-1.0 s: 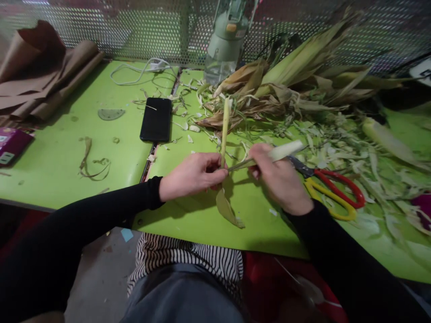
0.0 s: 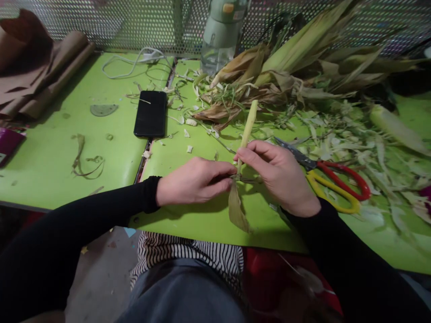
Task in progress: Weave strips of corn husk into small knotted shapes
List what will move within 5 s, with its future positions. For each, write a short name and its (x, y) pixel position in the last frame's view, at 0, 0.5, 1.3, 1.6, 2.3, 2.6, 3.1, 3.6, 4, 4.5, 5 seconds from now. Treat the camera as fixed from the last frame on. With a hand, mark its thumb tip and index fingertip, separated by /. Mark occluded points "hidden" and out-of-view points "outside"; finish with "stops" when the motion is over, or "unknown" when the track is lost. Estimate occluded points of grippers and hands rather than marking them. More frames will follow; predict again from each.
knotted corn husk strips: (236, 176) (238, 179) (234, 167) (228, 165) (225, 167) (226, 161) (223, 161) (221, 157) (223, 155) (230, 158) (229, 159)
left hand: (230, 179)/(227, 186) (236, 191)/(232, 193) (235, 165)/(236, 169) (225, 168)/(226, 165) (225, 164)/(224, 168) (227, 155)/(222, 157) (228, 158)/(228, 156) (225, 146)/(227, 152) (226, 150)/(227, 150) (230, 167)/(233, 154) (235, 163)/(232, 153)
right hand: (234, 148)/(239, 164) (229, 155)/(238, 171) (232, 159)/(228, 163) (228, 164)/(221, 156) (232, 168)/(234, 163) (226, 169)/(236, 171) (226, 167)/(232, 174) (225, 172)/(214, 166) (224, 172)/(213, 173) (235, 156)/(238, 151) (233, 160)/(240, 159)

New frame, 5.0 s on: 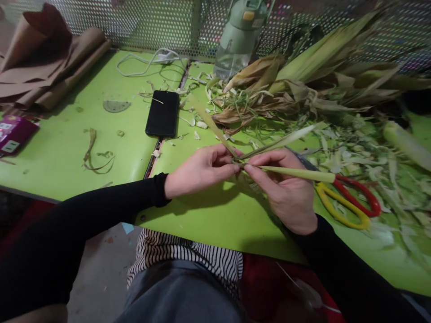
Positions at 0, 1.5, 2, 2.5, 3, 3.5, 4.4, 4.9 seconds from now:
knotted corn husk strips: (240, 165) (236, 165) (239, 163) (235, 168) (227, 153) (238, 172) (232, 170) (245, 179)
left hand: (247, 170)/(243, 160) (241, 169)/(241, 167) (239, 163)/(241, 163) (241, 170)/(242, 174) (226, 150)/(229, 147) (243, 180)/(233, 180) (240, 181)/(232, 178) (246, 180)/(238, 191)
right hand: (245, 166)/(252, 166) (238, 169)/(242, 169) (243, 160)/(247, 163) (238, 166)/(243, 162) (238, 172)/(236, 172) (247, 166)/(245, 163) (238, 174)/(231, 170) (250, 160)/(236, 156)

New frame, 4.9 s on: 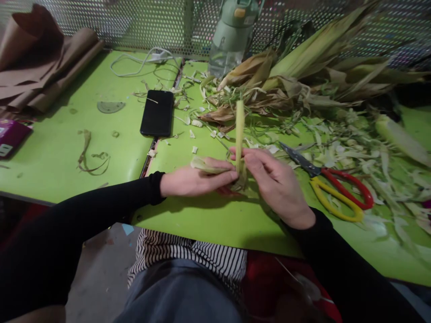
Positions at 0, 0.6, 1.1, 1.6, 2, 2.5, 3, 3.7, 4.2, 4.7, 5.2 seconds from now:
knotted corn husk strips: (239, 175) (235, 181) (231, 181) (230, 180) (236, 177) (236, 178) (237, 176) (234, 173) (236, 170) (238, 171) (239, 168)
left hand: (240, 176)/(233, 187) (239, 178)/(238, 189) (238, 180)/(238, 189) (233, 187)/(234, 188) (235, 186)/(241, 182) (234, 180)/(241, 182) (237, 175)/(244, 178) (228, 174)/(235, 169) (238, 173)/(245, 173) (242, 176)/(243, 177) (240, 175)/(234, 163)
right hand: (243, 156)/(231, 152) (249, 173)/(238, 181) (242, 179)/(232, 178) (236, 181)/(228, 179) (243, 171)/(237, 175) (245, 173)/(240, 177) (245, 171)/(244, 175) (239, 169)/(240, 175) (245, 167)/(245, 174) (244, 171)/(245, 177) (247, 169)/(244, 169)

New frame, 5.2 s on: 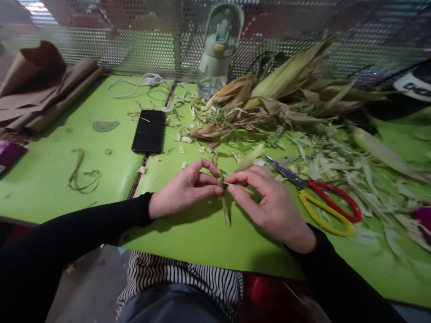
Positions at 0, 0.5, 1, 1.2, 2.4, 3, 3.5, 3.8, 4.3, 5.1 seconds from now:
knotted corn husk strips: (222, 183) (223, 183) (223, 184) (222, 185) (226, 183) (224, 179) (224, 172) (227, 169) (227, 178) (222, 188)
left hand: (223, 190)/(219, 178) (226, 184)/(218, 180) (221, 185)/(217, 179) (218, 183)/(217, 180) (226, 193)/(220, 182) (225, 183)/(218, 178) (221, 175)/(216, 171) (220, 176)/(227, 160) (221, 182)/(230, 181) (220, 195)/(209, 202)
right hand: (229, 184)/(227, 184) (228, 182)/(229, 185) (227, 183)/(228, 183) (226, 183)/(227, 186) (230, 181)/(238, 181) (230, 181)/(232, 176) (230, 176)/(239, 174) (229, 175)/(233, 165) (231, 178)/(220, 164) (221, 184)/(219, 188)

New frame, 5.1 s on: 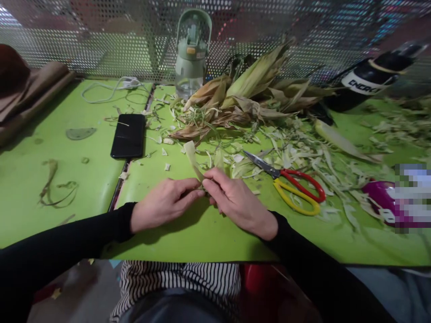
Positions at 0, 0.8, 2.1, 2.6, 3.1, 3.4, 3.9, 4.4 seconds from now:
knotted corn husk strips: (204, 184) (205, 176) (204, 186) (210, 199) (194, 174) (194, 176) (202, 188) (202, 194)
left hand: (203, 191)/(194, 199) (200, 178)/(203, 192) (205, 178)/(192, 198) (215, 194)/(194, 214) (203, 178)/(201, 174) (200, 181)/(197, 184) (207, 198)/(203, 200) (198, 194)/(194, 208)
right hand: (202, 180)/(202, 184) (214, 167)/(211, 168) (208, 170)/(213, 171) (219, 158)/(211, 154) (206, 184)/(211, 182) unknown

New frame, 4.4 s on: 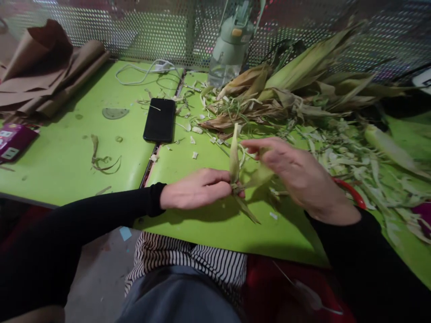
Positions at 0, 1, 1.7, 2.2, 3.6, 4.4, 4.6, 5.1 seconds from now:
knotted corn husk strips: (237, 188) (234, 191) (229, 169) (230, 173) (230, 166) (228, 165) (230, 169) (230, 164)
left hand: (233, 187)/(227, 200) (243, 199)/(243, 219) (223, 165)/(225, 189) (235, 172)/(234, 192) (224, 168)/(226, 177) (238, 168)/(223, 177) (229, 170)/(220, 178) (227, 170)/(226, 179)
right hand: (254, 154)/(242, 152) (219, 167)/(227, 178) (235, 157)/(228, 168) (232, 160)/(234, 178) (225, 190)/(236, 209) (234, 171)/(241, 186) (236, 178)/(253, 198) (235, 165)/(235, 177)

